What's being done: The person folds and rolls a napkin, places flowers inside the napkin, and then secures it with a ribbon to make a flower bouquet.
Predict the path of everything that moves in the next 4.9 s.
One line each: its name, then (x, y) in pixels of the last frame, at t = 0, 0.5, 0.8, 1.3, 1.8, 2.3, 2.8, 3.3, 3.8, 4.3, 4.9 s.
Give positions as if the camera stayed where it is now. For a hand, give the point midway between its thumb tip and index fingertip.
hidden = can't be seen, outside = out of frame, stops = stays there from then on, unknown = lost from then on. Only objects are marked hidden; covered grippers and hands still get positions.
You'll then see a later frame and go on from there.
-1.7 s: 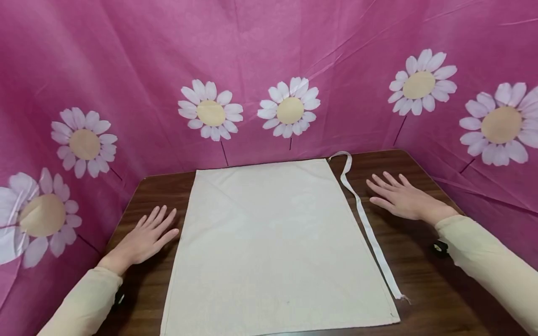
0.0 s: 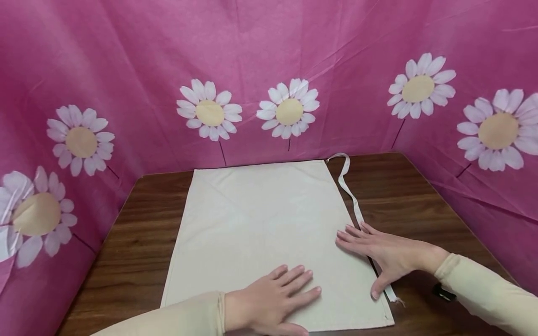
cream cloth napkin: (267, 237) (267, 237) (267, 237) (266, 237) (266, 239) (266, 240) (265, 240) (263, 238) (260, 236) (258, 235) (254, 232)
left hand: (319, 318) (331, 323) (331, 323) unknown
right hand: (363, 272) (366, 279) (364, 279) (362, 277) (359, 268) (364, 269) (358, 259) (344, 239) (337, 231) (335, 229) (331, 222)

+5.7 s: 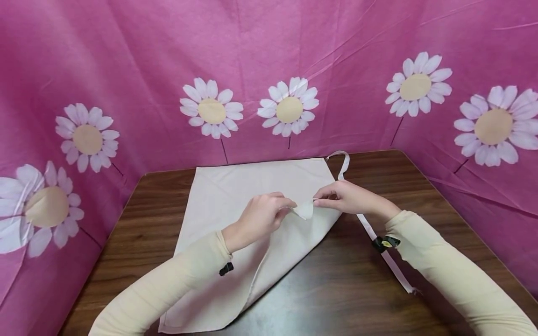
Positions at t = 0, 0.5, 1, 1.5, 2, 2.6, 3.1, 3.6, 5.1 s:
cream cloth napkin: (256, 245) (254, 238) (253, 234) (247, 231) (244, 227) (239, 226) (237, 223) (236, 221) (233, 216)
left hand: (298, 207) (296, 203) (288, 190) (266, 177) (249, 169) (226, 186) (213, 189) (209, 189) (204, 173)
right hand: (322, 207) (317, 200) (313, 192) (314, 189) (309, 176) (312, 179) (307, 178) (303, 175) (314, 161)

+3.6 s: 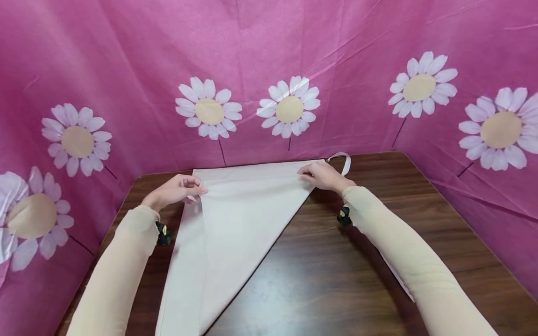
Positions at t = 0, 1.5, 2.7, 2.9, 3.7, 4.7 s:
left hand: (207, 193) (201, 175) (194, 176) (196, 179) (195, 175) (197, 174)
right hand: (304, 178) (315, 163) (314, 159) (315, 160) (317, 160) (322, 158)

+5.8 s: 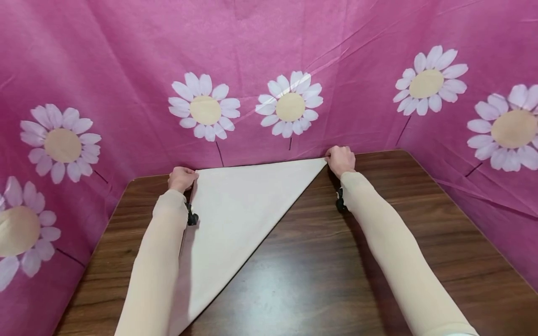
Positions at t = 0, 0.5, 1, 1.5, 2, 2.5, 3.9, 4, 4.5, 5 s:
left hand: (199, 176) (198, 169) (240, 223) (244, 246) (246, 249) (246, 250) unknown
right hand: (334, 156) (331, 148) (278, 190) (255, 222) (256, 227) unknown

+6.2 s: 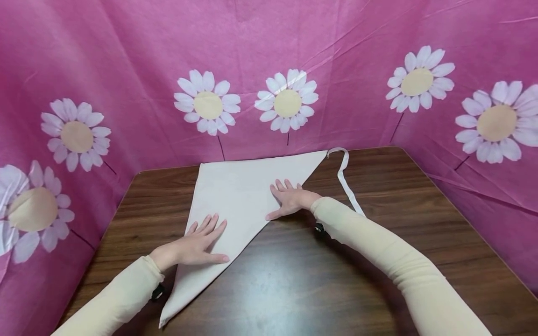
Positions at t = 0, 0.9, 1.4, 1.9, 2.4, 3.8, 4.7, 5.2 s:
left hand: (229, 241) (194, 282) (189, 288) (186, 289) (187, 288) (189, 302) (186, 272) (185, 261)

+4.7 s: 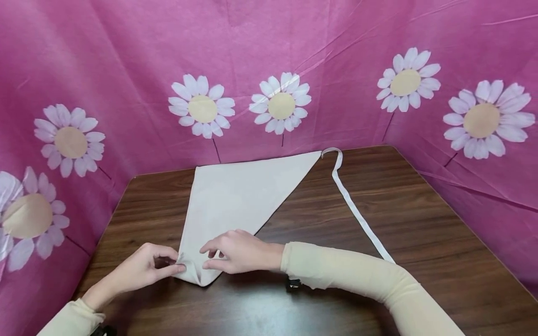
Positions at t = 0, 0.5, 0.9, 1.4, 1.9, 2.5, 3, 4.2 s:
left hand: (184, 273) (183, 263) (187, 264) (189, 269) (188, 269) (193, 274) (194, 275) (191, 282)
right hand: (205, 263) (195, 251) (196, 254) (192, 265) (195, 270) stops

